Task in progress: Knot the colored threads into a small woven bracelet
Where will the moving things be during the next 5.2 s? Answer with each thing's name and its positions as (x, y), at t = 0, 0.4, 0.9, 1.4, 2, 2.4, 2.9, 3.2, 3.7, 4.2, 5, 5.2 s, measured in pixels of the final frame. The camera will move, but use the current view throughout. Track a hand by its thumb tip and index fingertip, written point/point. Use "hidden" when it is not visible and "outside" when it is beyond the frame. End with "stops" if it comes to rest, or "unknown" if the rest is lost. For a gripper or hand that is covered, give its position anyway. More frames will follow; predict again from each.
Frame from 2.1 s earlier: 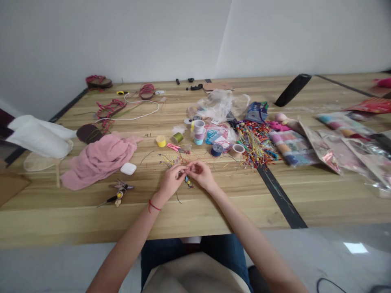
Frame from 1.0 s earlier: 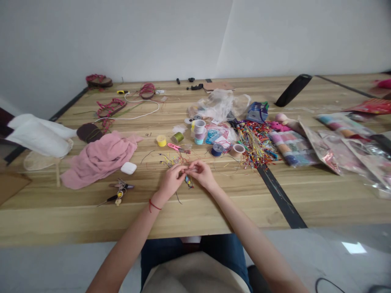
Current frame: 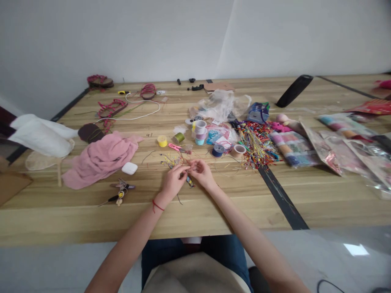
right hand: (187, 171)/(191, 163) (187, 171)/(190, 164) (188, 170)/(195, 164) (189, 169)/(195, 164) (199, 162)/(202, 160) (187, 169)/(188, 169) (187, 169)/(191, 165) (187, 168)/(193, 162) (189, 171)/(190, 161) (186, 171)/(188, 163) (186, 172)/(183, 173) (186, 172)/(188, 173)

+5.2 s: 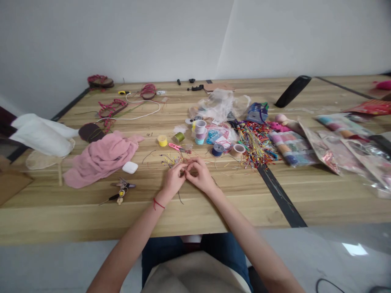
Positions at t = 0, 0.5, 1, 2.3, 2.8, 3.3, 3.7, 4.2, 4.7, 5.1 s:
right hand: (187, 171)/(188, 172) (187, 170)/(190, 172) (188, 169)/(190, 171) (188, 169)/(192, 161) (189, 169)/(195, 165) (190, 169)/(193, 161) (189, 170)/(194, 163) (188, 170)/(191, 164) stops

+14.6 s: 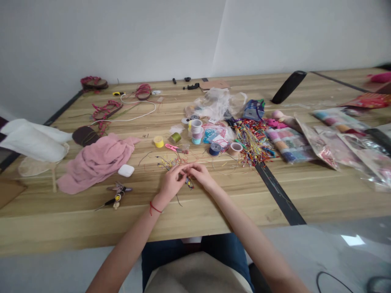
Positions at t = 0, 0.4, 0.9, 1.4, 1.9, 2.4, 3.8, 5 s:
right hand: (185, 170)/(185, 170) (183, 171)/(184, 172) (185, 170)/(185, 172) (185, 169)/(184, 170) (185, 169)/(184, 171) (185, 169)/(184, 170) (184, 169)/(185, 165) (185, 168)/(189, 163)

